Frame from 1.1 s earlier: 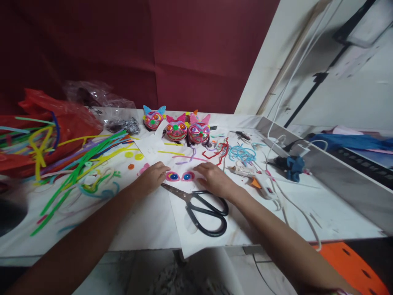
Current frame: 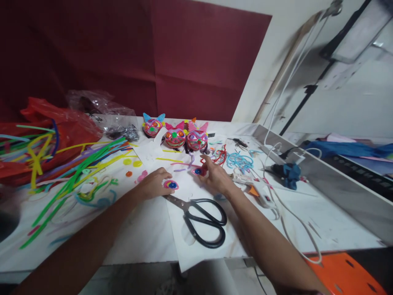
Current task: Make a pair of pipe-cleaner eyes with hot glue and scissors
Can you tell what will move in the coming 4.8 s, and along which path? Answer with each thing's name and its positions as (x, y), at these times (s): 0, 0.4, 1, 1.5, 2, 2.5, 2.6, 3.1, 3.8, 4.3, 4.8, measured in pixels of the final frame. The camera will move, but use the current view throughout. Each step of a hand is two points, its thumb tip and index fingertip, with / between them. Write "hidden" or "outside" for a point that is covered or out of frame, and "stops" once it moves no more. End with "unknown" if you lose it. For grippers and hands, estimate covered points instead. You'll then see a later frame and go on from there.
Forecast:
pink and blue craft eye: (171, 185) (172, 187) (168, 176) (164, 175) stops
pink and blue craft eye: (199, 171) (199, 173) (195, 174) (179, 180) (178, 174) (172, 170) stops
left hand: (172, 190)/(172, 180) (172, 193)/(173, 185) (166, 180)/(171, 167) (153, 169)/(157, 166) (156, 176)/(161, 172) (158, 178)/(162, 172) (158, 178)/(161, 173) (152, 176)/(155, 175) (136, 172)/(142, 169) (147, 165)/(148, 167) (143, 166)/(147, 168)
right hand: (199, 176)/(199, 158) (199, 177)/(199, 159) (196, 178)/(195, 160) (180, 183)/(179, 165) (178, 178)/(177, 161) (173, 172)/(172, 156) (176, 170)/(174, 156) (192, 172)/(184, 166) (205, 222)/(199, 218) (226, 168)/(218, 169) (218, 158)/(214, 161)

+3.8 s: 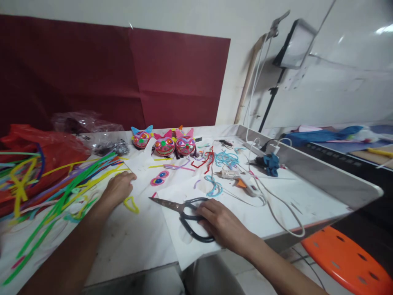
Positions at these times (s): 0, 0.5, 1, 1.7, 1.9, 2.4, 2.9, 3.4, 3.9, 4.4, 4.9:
left hand: (129, 184)/(136, 181) (139, 175)/(141, 178) (136, 177)/(140, 179) (112, 166)/(116, 163) (115, 175)/(121, 173) (131, 180)/(131, 183) unknown
right hand: (201, 221)/(195, 218) (215, 167)/(208, 170) (208, 160)/(204, 163) (207, 157)/(202, 158) (212, 169)/(206, 174) (182, 210)/(178, 216) (186, 210)/(178, 215) (184, 223)/(175, 225) (183, 221)/(177, 224) (185, 217)/(182, 222) (198, 221)/(191, 212)

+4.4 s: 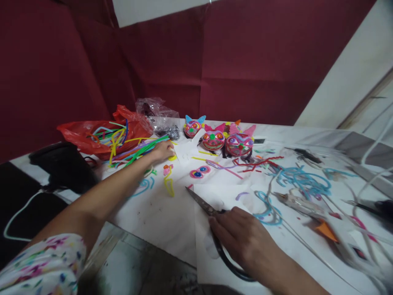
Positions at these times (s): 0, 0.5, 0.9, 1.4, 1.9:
black-handled scissors: (221, 225) (222, 226) (224, 221) (293, 255) (330, 289)
left hand: (175, 155)/(174, 152) (198, 242)/(201, 232) (201, 262)/(206, 241) (193, 242)/(200, 230) (186, 217)/(195, 201)
right hand: (216, 225)/(211, 228) (231, 235)/(224, 220) (234, 235)/(225, 212) (311, 275)/(304, 246) outside/(344, 281)

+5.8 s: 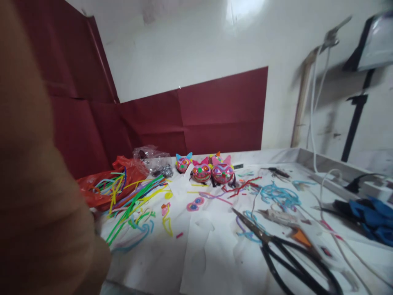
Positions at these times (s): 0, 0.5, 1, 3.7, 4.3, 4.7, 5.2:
black-handled scissors: (279, 252) (279, 252) (279, 252) (275, 247) (282, 247) (282, 242) (286, 246)
short purple pipe cleaner piece: (238, 221) (238, 221) (238, 221) (238, 221) (229, 213) (223, 207) (221, 217)

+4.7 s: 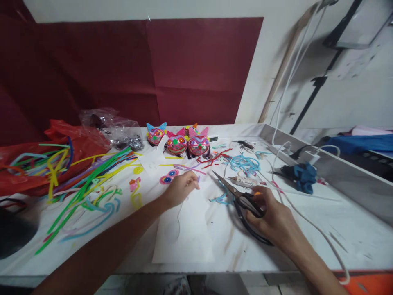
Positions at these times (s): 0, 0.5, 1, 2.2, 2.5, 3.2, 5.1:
short purple pipe cleaner piece: (198, 180) (195, 190) (190, 191) (192, 191) (193, 192) (193, 190) (202, 210)
left hand: (197, 184)/(197, 185) (195, 192)/(193, 191) (189, 194)/(190, 194) (188, 194)/(190, 195) (188, 196)/(191, 196) (186, 189)/(186, 193) (198, 210)/(200, 213)
right hand: (248, 208)/(250, 191) (217, 198)/(207, 191) (197, 193)/(192, 196) (201, 194)/(194, 197) (202, 195)/(195, 197) (215, 198)/(212, 197) (243, 139)/(252, 151)

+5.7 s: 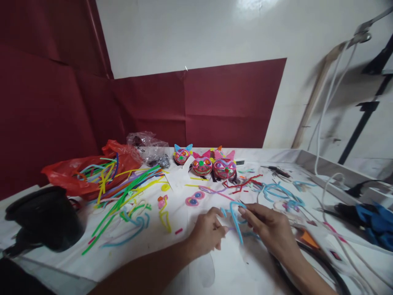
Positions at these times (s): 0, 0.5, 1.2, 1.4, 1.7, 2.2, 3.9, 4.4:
bent light blue pipe cleaner: (235, 216) (228, 234) (220, 229) (220, 227) (222, 227) (227, 243) hidden hidden
left hand: (228, 229)/(225, 220) (225, 213)/(227, 228) (219, 211)/(217, 222) (217, 210)/(216, 221) (217, 212)/(216, 224) (222, 229)/(226, 241) unknown
right hand: (240, 210)/(239, 216) (242, 222)/(236, 223) (232, 227)/(234, 239) (233, 229)/(236, 238) (238, 212)/(234, 215) (222, 169)/(222, 161) (227, 176)/(221, 171) (226, 181)/(219, 175)

